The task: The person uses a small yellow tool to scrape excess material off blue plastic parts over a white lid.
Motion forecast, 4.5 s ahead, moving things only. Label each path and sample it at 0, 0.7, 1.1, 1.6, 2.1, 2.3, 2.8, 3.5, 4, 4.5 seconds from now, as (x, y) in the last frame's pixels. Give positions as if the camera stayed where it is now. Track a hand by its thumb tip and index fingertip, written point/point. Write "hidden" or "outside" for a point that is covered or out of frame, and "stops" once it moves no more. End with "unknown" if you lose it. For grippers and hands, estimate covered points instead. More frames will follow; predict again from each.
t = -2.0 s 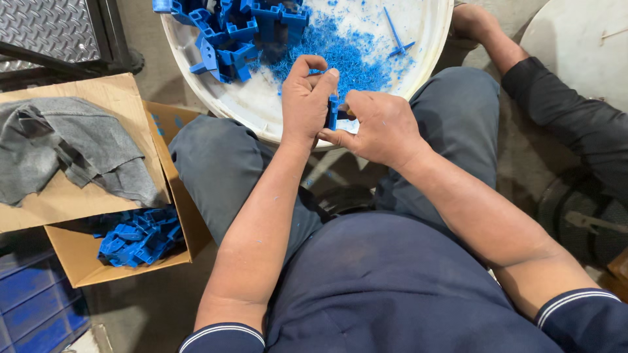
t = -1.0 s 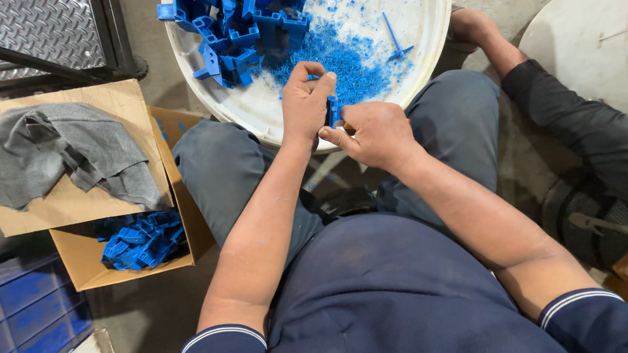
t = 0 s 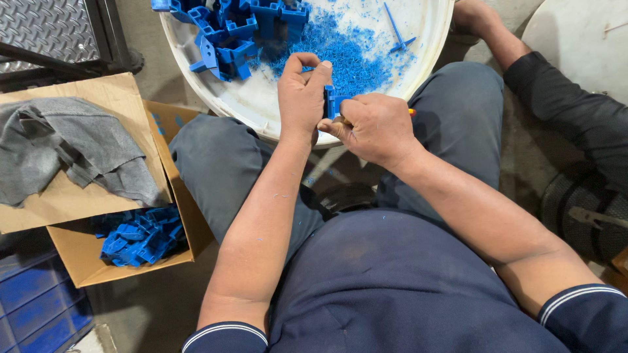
blue plastic bracket: (330, 102) (335, 103) (336, 102) (339, 101) (339, 99) (339, 100) (342, 92) (332, 86) (337, 85) (339, 82)
small yellow utility knife: (345, 120) (364, 91) (360, 89) (359, 89) (354, 97) (355, 94) (359, 102) (354, 92) (353, 93) (354, 103)
left hand: (328, 64)/(320, 66) (327, 67)/(333, 86) (328, 65)/(332, 86) (331, 64)/(332, 89) (332, 62)/(331, 92) (333, 63)/(332, 92) (336, 63)/(330, 92) (328, 84)/(322, 81) (330, 87)/(325, 84) (336, 80)/(329, 83)
right hand: (319, 127)/(355, 124) (332, 121)/(358, 95) (330, 127)/(359, 93) (328, 132)/(361, 95) (324, 130)/(358, 105) (328, 128)/(358, 99) (337, 103)/(361, 113) (329, 112)/(354, 101) (330, 109)/(362, 112) (333, 105)/(360, 116)

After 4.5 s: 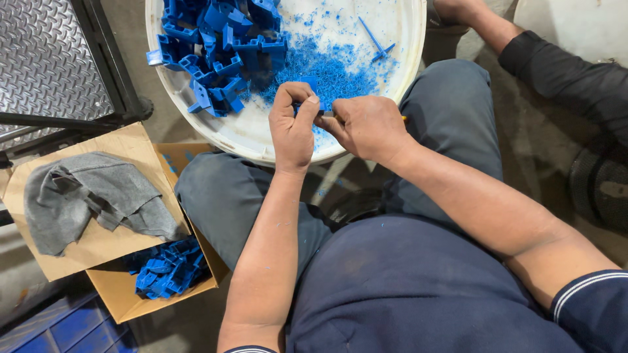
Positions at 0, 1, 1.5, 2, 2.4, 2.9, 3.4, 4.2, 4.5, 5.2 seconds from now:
blue plastic bracket: (318, 99) (313, 116) (314, 116) (307, 126) (287, 121) (289, 121) (311, 114) (305, 116) (306, 121) (317, 111)
small yellow utility knife: (337, 116) hidden hidden hidden (329, 101) (318, 111) (337, 104) (333, 106) (328, 111) (329, 119)
left hand: (315, 98)/(308, 102) (295, 80)/(299, 107) (297, 80)/(299, 109) (291, 99)/(291, 102) (270, 87)/(275, 94) (276, 87)/(277, 97) (298, 88)/(296, 104) (301, 82)/(301, 96) (299, 84)/(299, 99) (309, 73)/(310, 92)
right hand: (316, 122)/(346, 127) (323, 127)/(325, 121) (324, 128)/(326, 122) (319, 136)/(313, 131) (325, 108)/(318, 94) (321, 117)/(314, 109) (317, 140)/(332, 106) (316, 146)/(331, 108) (315, 149)/(330, 116) (314, 139)/(334, 122)

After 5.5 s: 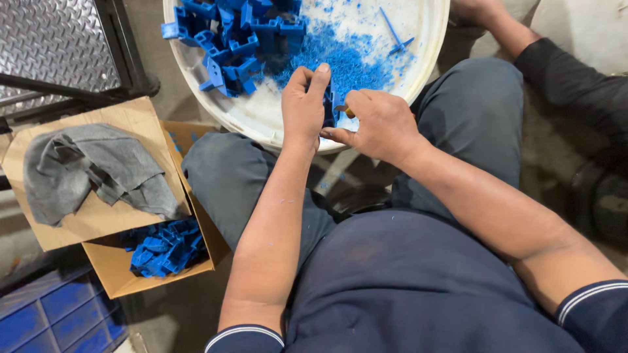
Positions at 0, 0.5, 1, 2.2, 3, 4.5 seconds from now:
left hand: (325, 66)/(322, 88) (326, 66)/(325, 88) (324, 66)/(323, 89) (302, 70)/(316, 81) (332, 68)/(324, 79) (321, 63)/(317, 76)
right hand: (326, 134)/(352, 114) (327, 134)/(352, 114) (326, 135)/(356, 120) (336, 112)/(357, 119) (337, 115)/(353, 107) (325, 121)/(352, 104)

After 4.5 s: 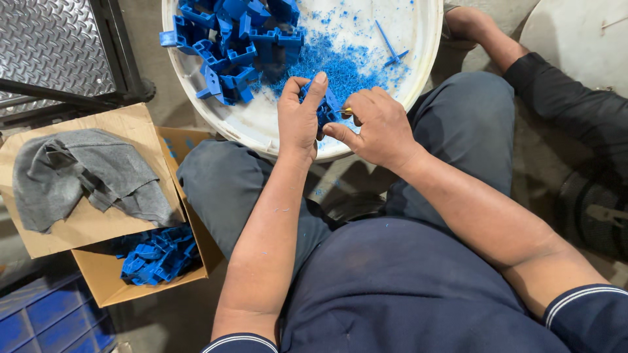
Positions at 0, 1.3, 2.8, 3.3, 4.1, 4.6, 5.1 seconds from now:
blue plastic bracket: (326, 107) (325, 110) (321, 116) (300, 108) (316, 93) (309, 93) (303, 99)
small yellow utility knife: (347, 113) (353, 111) (348, 121) (344, 120) (348, 77) (335, 97) (322, 119)
left hand: (320, 76)/(315, 88) (304, 74)/(313, 91) (300, 91)/(308, 101) (279, 82)/(294, 91) (309, 79)/(321, 75) (309, 93)/(295, 90) (288, 82)/(286, 85)
right hand: (323, 133)/(349, 117) (328, 136)/(351, 117) (325, 143)/(336, 119) (329, 132)/(330, 117) (341, 91)/(343, 76) (348, 104)/(332, 88) (330, 129)/(329, 125)

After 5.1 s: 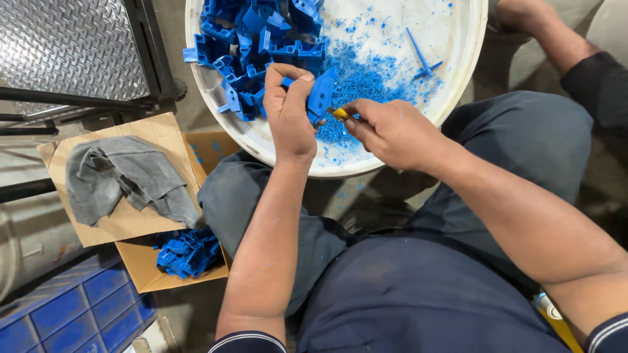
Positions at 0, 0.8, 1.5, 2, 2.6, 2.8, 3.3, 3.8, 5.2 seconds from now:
blue plastic bracket: (320, 94) (317, 97) (323, 100) (322, 99) (324, 101) (325, 102) (322, 100) (323, 107) (328, 111)
small yellow utility knife: (341, 114) (351, 116) (343, 121) (344, 115) (344, 120) (342, 122) (348, 118) (347, 127) (346, 137)
left hand: (305, 76)/(302, 80) (302, 80)/(302, 81) (309, 85)/(306, 84) (305, 83)/(305, 85) (308, 82)/(307, 86) (309, 81)/(308, 86) (305, 83)/(305, 86) (309, 87)/(308, 88) (316, 90)/(314, 91)
right hand: (349, 124)/(348, 120) (358, 132)/(346, 114) (354, 138)/(342, 115) (354, 128)/(346, 109) (352, 135)/(344, 115) (352, 137)/(343, 116) (355, 130)/(350, 118) (353, 143)/(349, 129) (355, 150)/(354, 142)

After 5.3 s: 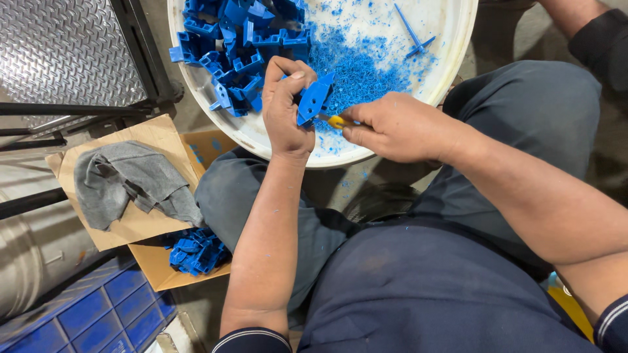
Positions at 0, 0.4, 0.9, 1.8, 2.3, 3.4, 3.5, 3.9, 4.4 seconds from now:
blue plastic bracket: (313, 99) (317, 101) (312, 97) (315, 93) (313, 89) (284, 82) (286, 80) (283, 79) (273, 65)
small yellow utility knife: (337, 122) (337, 122) (339, 117) (339, 110) (337, 111) (319, 89) (323, 86) (334, 78) (353, 106)
left hand: (300, 78)/(298, 81) (303, 77)/(301, 82) (293, 74)/(296, 79) (297, 74)/(295, 78) (297, 79)/(297, 78) (269, 73)/(262, 61) (272, 68)/(269, 57) (273, 62)/(269, 54) (253, 47)/(250, 42)
right hand: (345, 137)/(345, 129) (347, 136)/(345, 126) (349, 131)/(352, 127) (347, 125)/(343, 110) (351, 129)/(344, 118) (327, 111)/(319, 97) (331, 108)/(322, 89) (342, 100)/(330, 81) (362, 123)/(332, 86)

